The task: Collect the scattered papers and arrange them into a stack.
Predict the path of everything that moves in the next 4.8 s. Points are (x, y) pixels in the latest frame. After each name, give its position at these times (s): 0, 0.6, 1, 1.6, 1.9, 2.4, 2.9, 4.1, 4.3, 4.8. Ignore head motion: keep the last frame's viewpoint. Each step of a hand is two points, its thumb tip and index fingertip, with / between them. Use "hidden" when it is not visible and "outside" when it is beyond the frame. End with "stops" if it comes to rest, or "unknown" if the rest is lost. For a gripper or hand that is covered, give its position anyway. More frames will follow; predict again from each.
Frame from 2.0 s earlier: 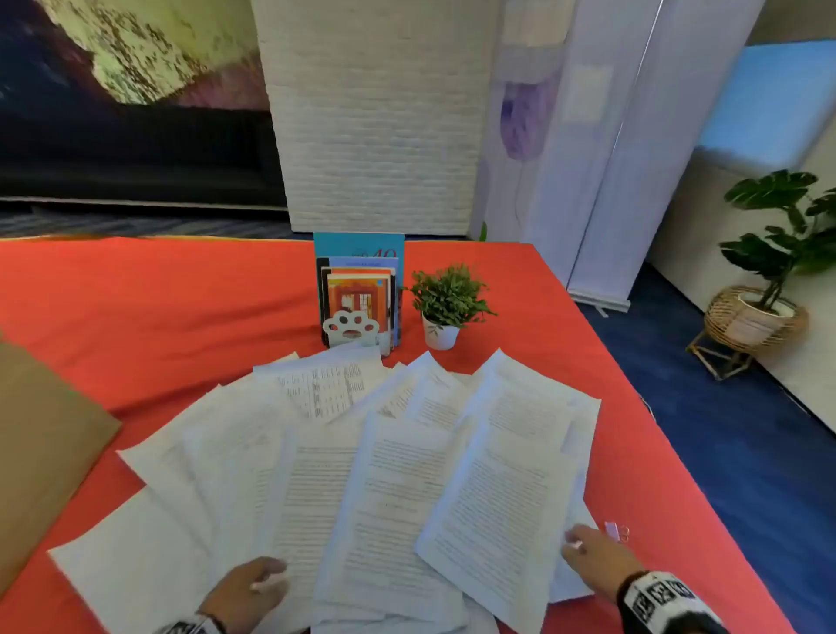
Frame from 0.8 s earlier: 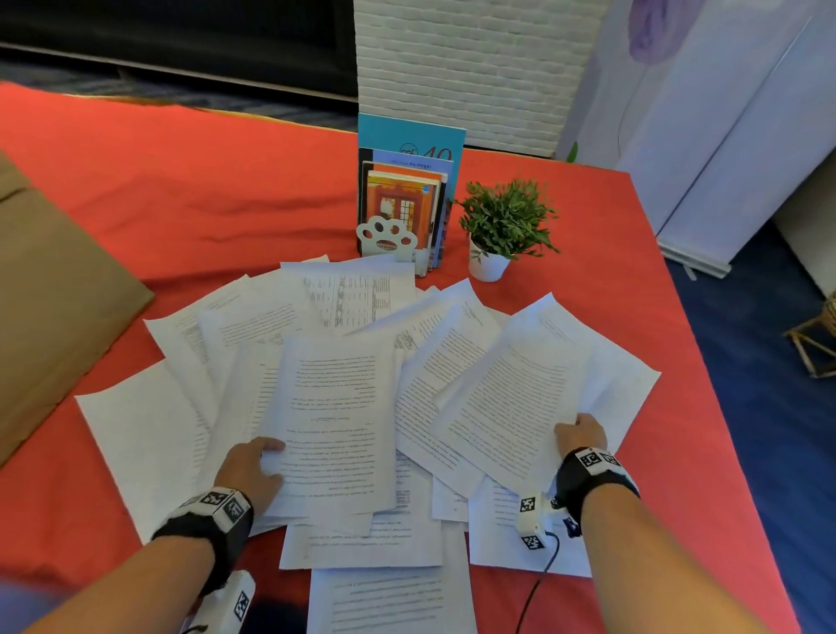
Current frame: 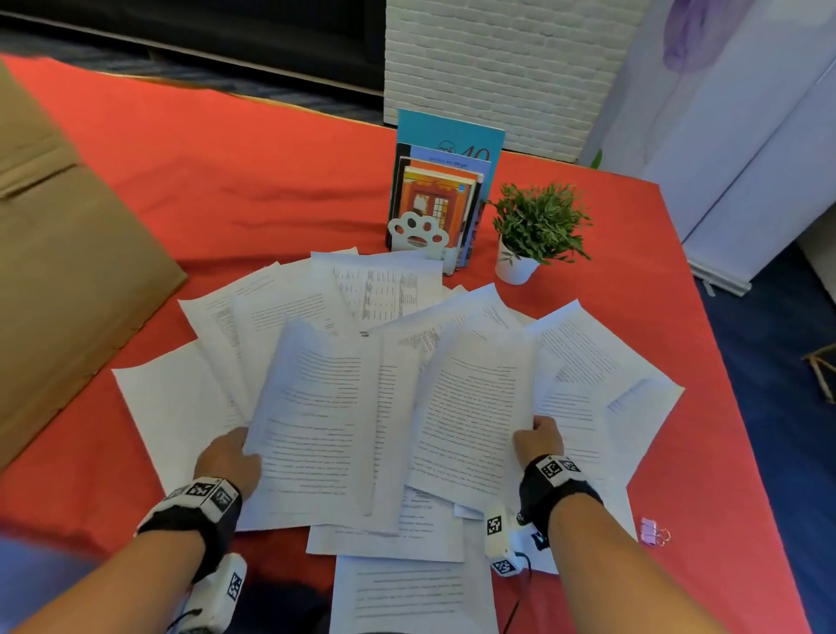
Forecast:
stack of printed text pages: (470, 416) (404, 432) (417, 441) (530, 453) (521, 452) (498, 440) (515, 358) (511, 287) (510, 263) (406, 375)
left hand: (249, 453)/(249, 434) (293, 455)/(287, 439) (365, 445)/(358, 431) (269, 404)/(264, 397) (254, 431)/(258, 420) (247, 440)/(211, 389) (265, 440)/(255, 424) (297, 458)/(297, 464) (288, 442)/(289, 446) (323, 417)/(329, 424)
right hand: (524, 437)/(525, 425) (510, 456)/(509, 467) (477, 470)/(477, 463) (594, 476)/(605, 468) (582, 467)/(592, 461) (564, 464)/(564, 460) (610, 381)/(607, 368) (588, 308)/(573, 289) (586, 275)/(571, 256) (469, 383)/(476, 371)

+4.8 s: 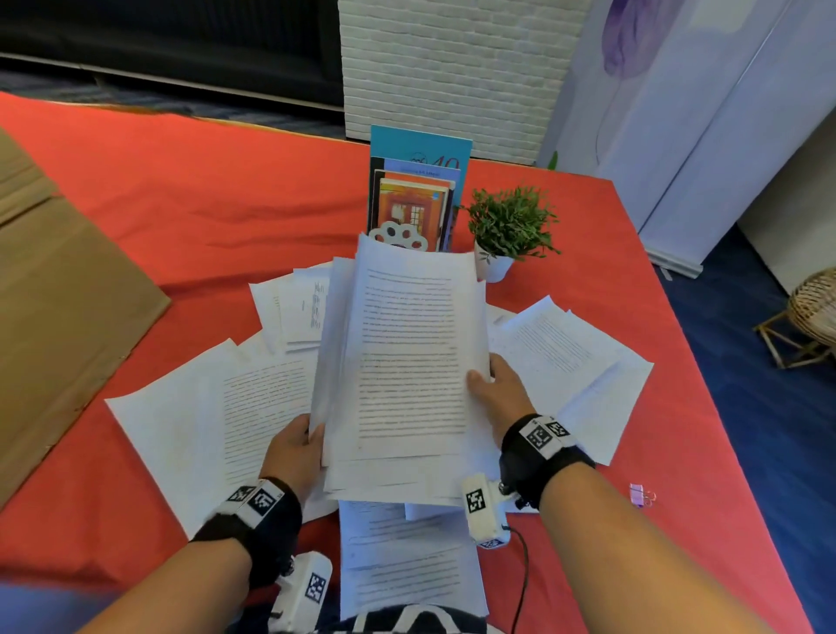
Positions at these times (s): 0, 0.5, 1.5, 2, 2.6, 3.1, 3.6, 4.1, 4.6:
stack of printed text pages: (405, 373) (459, 411) (404, 467) (415, 482) (382, 490) (379, 343) (402, 390) (398, 389) (402, 383)
left hand: (330, 420)/(336, 426) (247, 476)/(245, 461) (188, 499)/(165, 507) (150, 516)/(136, 502) (332, 496)/(331, 498) (352, 399)/(342, 374) (371, 392)/(357, 354) (341, 408)/(352, 362) (344, 404)/(350, 393)
right hand: (465, 374)/(469, 363) (514, 412)/(511, 409) (460, 463)/(458, 449) (477, 482)/(475, 456) (425, 480)/(428, 466) (451, 388)/(448, 359) (494, 368)/(454, 318) (472, 385)/(468, 344) (451, 376)/(442, 351)

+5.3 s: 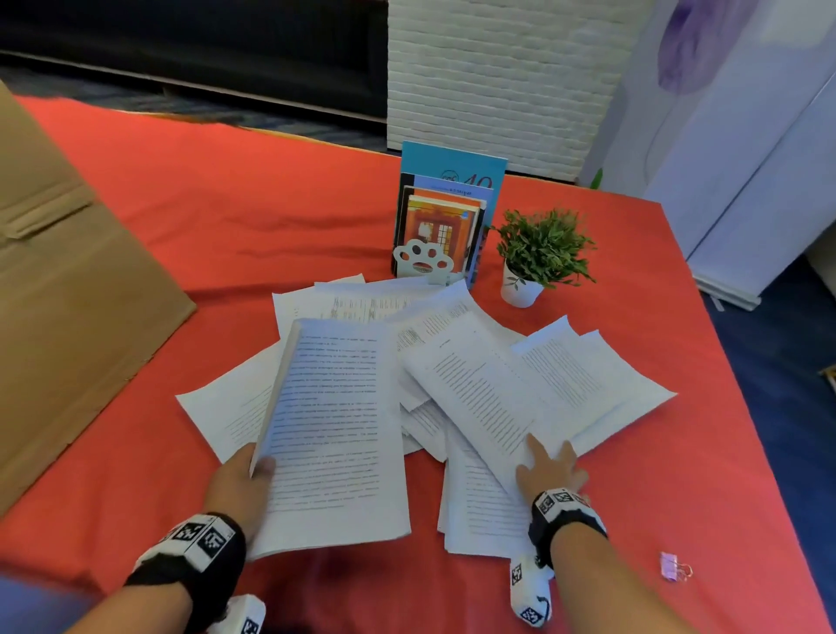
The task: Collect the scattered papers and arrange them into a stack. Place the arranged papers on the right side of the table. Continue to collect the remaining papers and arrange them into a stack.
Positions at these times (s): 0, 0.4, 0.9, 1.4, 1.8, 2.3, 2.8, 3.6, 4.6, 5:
stack of printed text pages: (333, 431) (307, 433) (352, 385) (624, 404) (667, 438) (661, 443) stops
stack of papers with contents page: (486, 399) (414, 414) (437, 408) (381, 414) (388, 419) (384, 416) (359, 439) (441, 421) (446, 438) (429, 445)
left hand: (267, 457)/(272, 451) (243, 467)/(248, 459) (319, 423)/(308, 415) (410, 455)/(403, 435) (385, 471)/(378, 451) (345, 455)/(336, 433) (300, 453)/(292, 446) (276, 384)/(263, 366) (254, 400)/(255, 382) (267, 427)/(271, 386)
right hand: (524, 467)/(530, 436) (435, 476)/(435, 441) (442, 435)/(436, 436) (646, 488)/(638, 476) (635, 486)/(652, 493) (510, 454)/(502, 428) (411, 436)/(437, 397) (486, 435)/(486, 440) (498, 435)/(492, 449) (471, 458)/(468, 457)

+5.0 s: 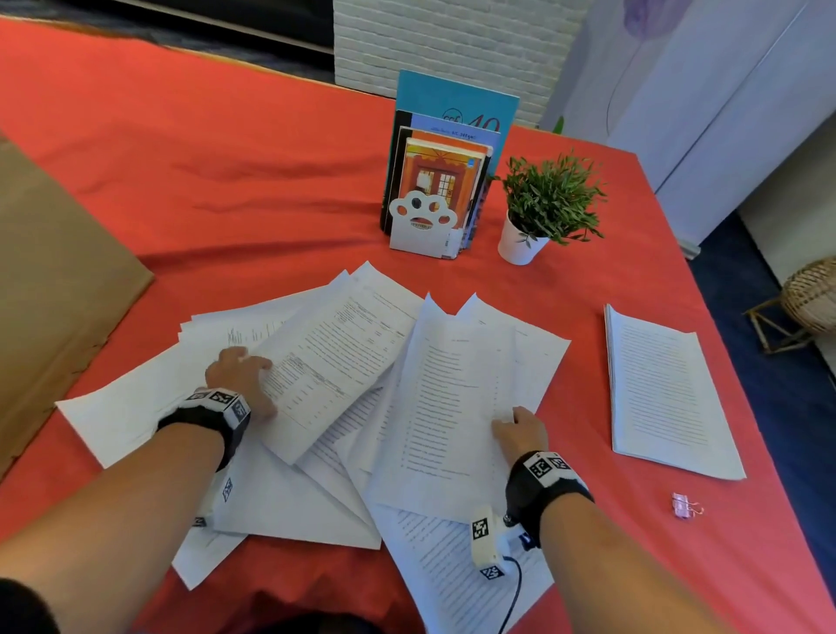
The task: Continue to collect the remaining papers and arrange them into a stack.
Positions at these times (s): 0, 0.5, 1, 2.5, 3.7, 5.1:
stack of papers with contents page: (451, 416) (477, 441) (439, 491) (416, 415) (476, 430) (467, 436)
left hand: (270, 413)/(265, 365) (264, 369)/(251, 359) (250, 382)/(244, 385) (236, 409)/(232, 384) (194, 447)/(193, 448) (139, 354)/(43, 325)
right hand: (499, 426)/(495, 425) (538, 430)/(525, 411) (486, 440)/(486, 446) (448, 408)/(450, 410) (538, 419)/(530, 407) (530, 432)/(528, 428)

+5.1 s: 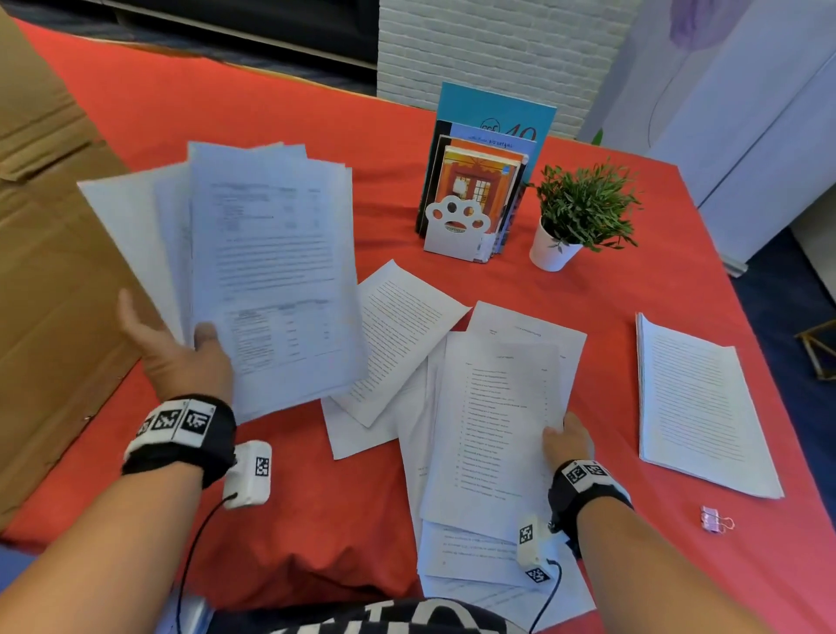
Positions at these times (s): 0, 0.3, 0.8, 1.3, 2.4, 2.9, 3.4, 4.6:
stack of papers with contents page: (491, 431) (478, 441) (466, 469) (497, 339) (392, 421) (407, 351) (423, 320) (424, 340)
left hand: (204, 328)/(131, 297) (300, 356)/(283, 357) (300, 377)/(279, 360) (220, 426)/(204, 419) (357, 402)/(329, 374) (346, 359)/(345, 337) (359, 364)/(350, 359) (384, 350)/(368, 304)
right hand: (554, 432)/(552, 428) (538, 439)/(537, 431) (512, 449)/(516, 441) (553, 352)/(555, 339) (453, 403)/(439, 386) (469, 353)/(464, 311) (480, 361)/(487, 305) (412, 338)/(372, 253)

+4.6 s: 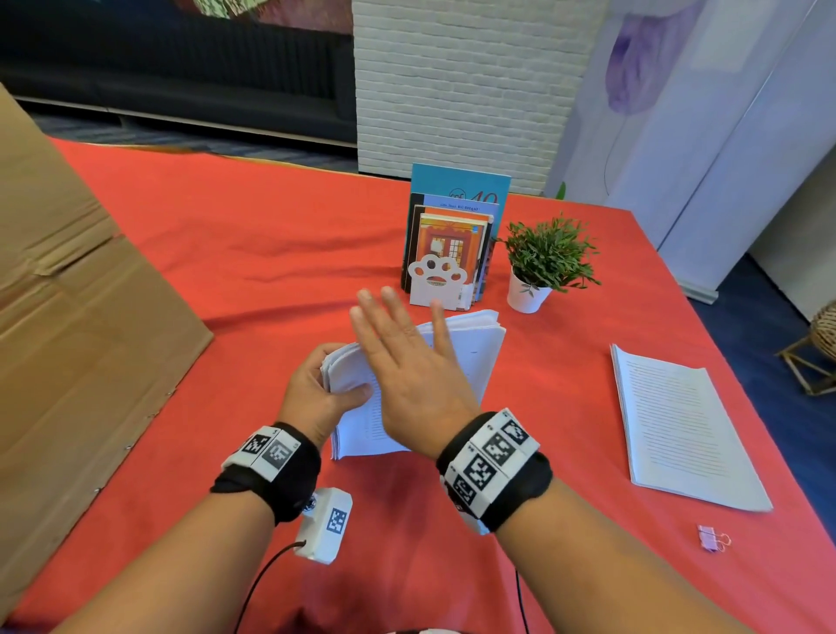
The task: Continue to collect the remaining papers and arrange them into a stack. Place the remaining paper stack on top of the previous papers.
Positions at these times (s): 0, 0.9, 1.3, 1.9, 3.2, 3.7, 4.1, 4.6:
stack of printed text pages: (682, 426) (682, 426) (682, 426) (682, 426) (617, 387) (480, 403) (491, 398) (497, 417)
stack of papers with contents page: (411, 382) (409, 394) (409, 381) (534, 429) (538, 434) (498, 406) (506, 400) (511, 420)
left hand: (378, 394)/(362, 355) (359, 412)/(364, 358) (359, 368)/(358, 342) (498, 422)/(480, 403) (513, 446)/(490, 431) (461, 403)/(451, 389) (460, 415)/(433, 368) (454, 429)/(460, 408)
right hand: (401, 381)/(362, 312) (468, 393)/(462, 338) (456, 381)/(453, 364) (568, 435)/(559, 412) (708, 459)/(693, 445) (578, 444)/(564, 448) (562, 425)/(558, 391) (590, 409)/(608, 326)

